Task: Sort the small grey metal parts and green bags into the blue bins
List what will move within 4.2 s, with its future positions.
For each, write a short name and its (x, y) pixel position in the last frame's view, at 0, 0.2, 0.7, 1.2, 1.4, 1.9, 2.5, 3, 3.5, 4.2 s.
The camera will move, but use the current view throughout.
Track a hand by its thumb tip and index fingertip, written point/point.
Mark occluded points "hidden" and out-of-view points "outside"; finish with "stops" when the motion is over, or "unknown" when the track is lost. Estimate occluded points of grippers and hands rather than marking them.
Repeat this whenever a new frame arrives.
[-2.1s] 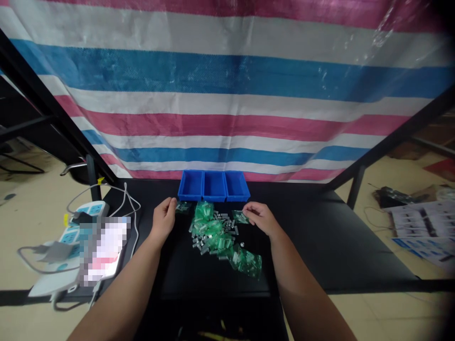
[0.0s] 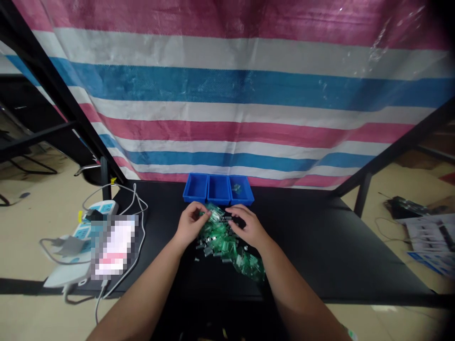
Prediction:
small green plastic bag: (212, 213) (223, 218) (240, 209) (236, 190) (236, 190) (236, 190) hidden hidden hidden hidden
small green plastic bag: hidden hidden (209, 212) (209, 212) (209, 212) (206, 213) (238, 198) (240, 189) (240, 189) hidden
small green plastic bag: hidden hidden hidden hidden hidden hidden (212, 212) (212, 212) (212, 211) (232, 196)
left hand: (211, 212)/(207, 213) (218, 219)/(217, 218) (204, 276)/(202, 262) (208, 271)/(211, 273) (210, 262)/(211, 266) stops
right hand: (231, 220)/(225, 210) (231, 218)/(225, 215) (246, 206)/(245, 206) (236, 217)/(236, 217) (229, 218)/(223, 216) (209, 218)/(207, 209) (242, 203)/(242, 199) (252, 193)/(258, 189) (220, 216)/(218, 211) (237, 198)/(236, 198)

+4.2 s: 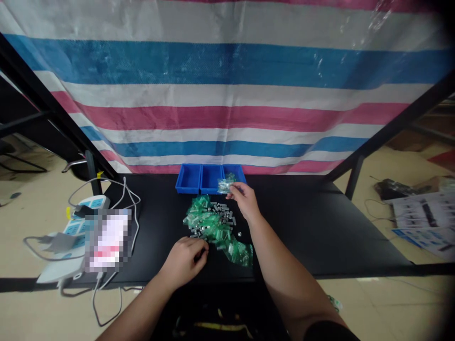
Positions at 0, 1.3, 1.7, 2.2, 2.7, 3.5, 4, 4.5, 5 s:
small green plastic bag: (225, 186) (232, 179) (232, 179) hidden hidden hidden hidden hidden hidden
small green plastic bag: (201, 203) (201, 203) (204, 198) (232, 175) (233, 179) (233, 179) hidden hidden hidden
small green plastic bag: hidden hidden hidden (201, 203) (201, 203) (201, 202) (235, 174) (233, 179) (233, 179)
right hand: (230, 187)/(229, 187) (211, 209)/(207, 211) (215, 200)/(210, 198) (237, 184)/(237, 178) (214, 204)/(212, 206) (209, 205)/(203, 199) (239, 182)/(240, 177) (213, 206)/(211, 209) (213, 202)/(206, 199)

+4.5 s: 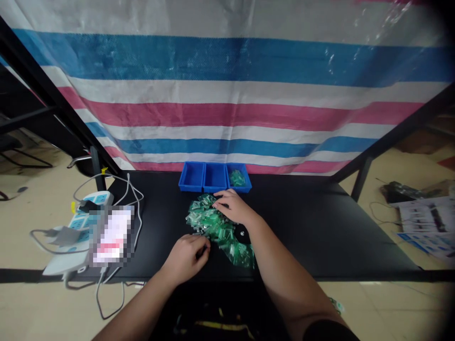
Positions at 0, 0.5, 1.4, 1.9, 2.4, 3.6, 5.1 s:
small green plastic bag: (207, 201) (208, 195) (236, 200) (237, 199) (241, 179) (237, 179) hidden
small green plastic bag: hidden hidden (210, 218) (210, 218) (210, 218) (210, 217) (237, 178)
right hand: (216, 205)/(214, 208) (216, 201)/(209, 198) (243, 184)/(242, 182) (238, 206)/(240, 198) (248, 180)/(249, 181) (224, 211)/(210, 210) (229, 197)/(223, 193)

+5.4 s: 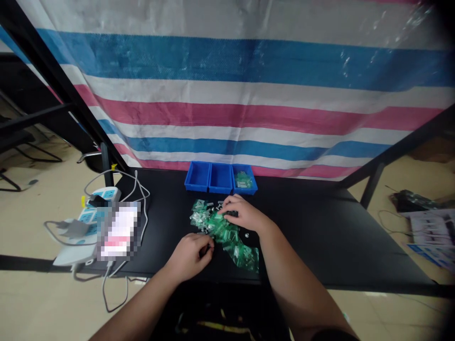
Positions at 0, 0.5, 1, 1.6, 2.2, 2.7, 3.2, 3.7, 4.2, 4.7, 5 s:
small green plastic bag: (218, 221) (243, 177) (242, 179) (242, 179) hidden hidden hidden hidden hidden hidden hidden
small green plastic bag: (200, 207) (200, 207) (200, 207) (199, 207) (237, 181) (243, 177) (243, 177) (243, 177) hidden hidden hidden
small green plastic bag: (199, 220) (199, 220) (199, 220) (199, 220) (199, 220) (199, 220) (200, 218) (199, 215) (244, 176) stops
right hand: (226, 216)/(218, 215) (247, 184)/(248, 181) (243, 186)/(242, 180) (208, 210)/(199, 207) (241, 179)/(241, 182) (241, 184)/(241, 186) (204, 218)/(204, 209) (203, 213)/(203, 211) (244, 183)/(244, 179) (228, 206)/(228, 200) (222, 227)/(220, 219)

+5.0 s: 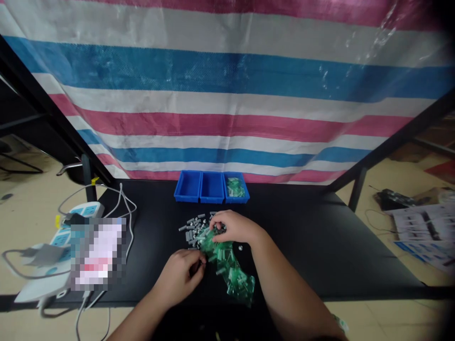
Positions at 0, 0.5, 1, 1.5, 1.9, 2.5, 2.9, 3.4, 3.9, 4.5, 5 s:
small green plastic bag: (208, 239) (209, 237) (208, 233) (216, 203) (236, 188) (235, 189) (235, 189) (235, 189) (235, 189) hidden hidden
small green plastic bag: hidden hidden hidden (214, 242) (214, 242) (214, 242) (214, 242) (214, 242) (199, 249) (236, 188) (235, 188)
small green plastic bag: hidden hidden (234, 274) (236, 271) (234, 267) (227, 255) stops
small green plastic bag: (243, 289) (243, 289) (243, 289) hidden hidden hidden (226, 272) stops
left hand: (201, 265)/(206, 266) (201, 265)/(205, 266) (205, 275)/(209, 276) (240, 314)/(252, 304) (239, 305)/(246, 298) (222, 280)/(232, 288) (210, 268)/(219, 270) (127, 242)/(114, 236) (141, 253)/(133, 241) (192, 273)/(198, 266) (194, 270)/(200, 267)
right hand: (214, 242)/(212, 232) (214, 228)/(212, 228) (217, 226)/(208, 226) (224, 201)/(223, 200) (242, 194)/(239, 189) (234, 197)/(231, 196) (209, 234)/(207, 232) (212, 223)/(211, 218) (197, 253)/(196, 245) (243, 189)/(249, 187) (238, 197)/(235, 197)

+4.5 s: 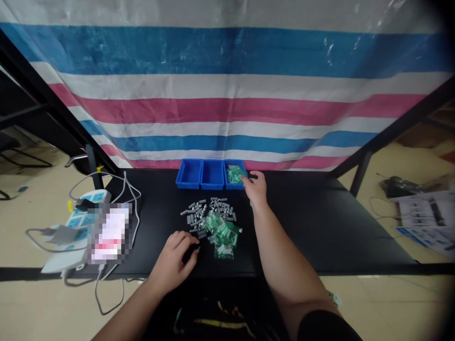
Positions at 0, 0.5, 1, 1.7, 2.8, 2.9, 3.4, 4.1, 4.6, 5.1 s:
small green plastic bag: (228, 232) (228, 232) (226, 231) (233, 174) (230, 176) (230, 176) hidden hidden hidden hidden
small green plastic bag: (225, 251) (225, 251) (225, 251) (224, 250) (215, 240) (217, 246) (237, 168) (232, 172) (234, 173) hidden
small green plastic bag: hidden hidden hidden (211, 223) (211, 223) (211, 223) (211, 223) (211, 223) (212, 221) (235, 170)
left hand: (195, 251)/(200, 245) (196, 248)/(201, 246) (203, 257)/(210, 253) (220, 257)/(227, 253) (212, 257)/(220, 260) (210, 258)/(218, 260) (211, 257)/(218, 255) (211, 257)/(218, 253) (213, 255)/(222, 249) (214, 255)/(224, 245)
right hand: (242, 175)/(249, 173) (237, 183)/(235, 183) (233, 224)/(231, 222) (241, 174)/(240, 170) (221, 240)/(212, 234) (220, 251)/(211, 248) (242, 165)/(242, 162) (230, 176)/(228, 171) (215, 214)/(212, 212) (241, 165)/(241, 165)

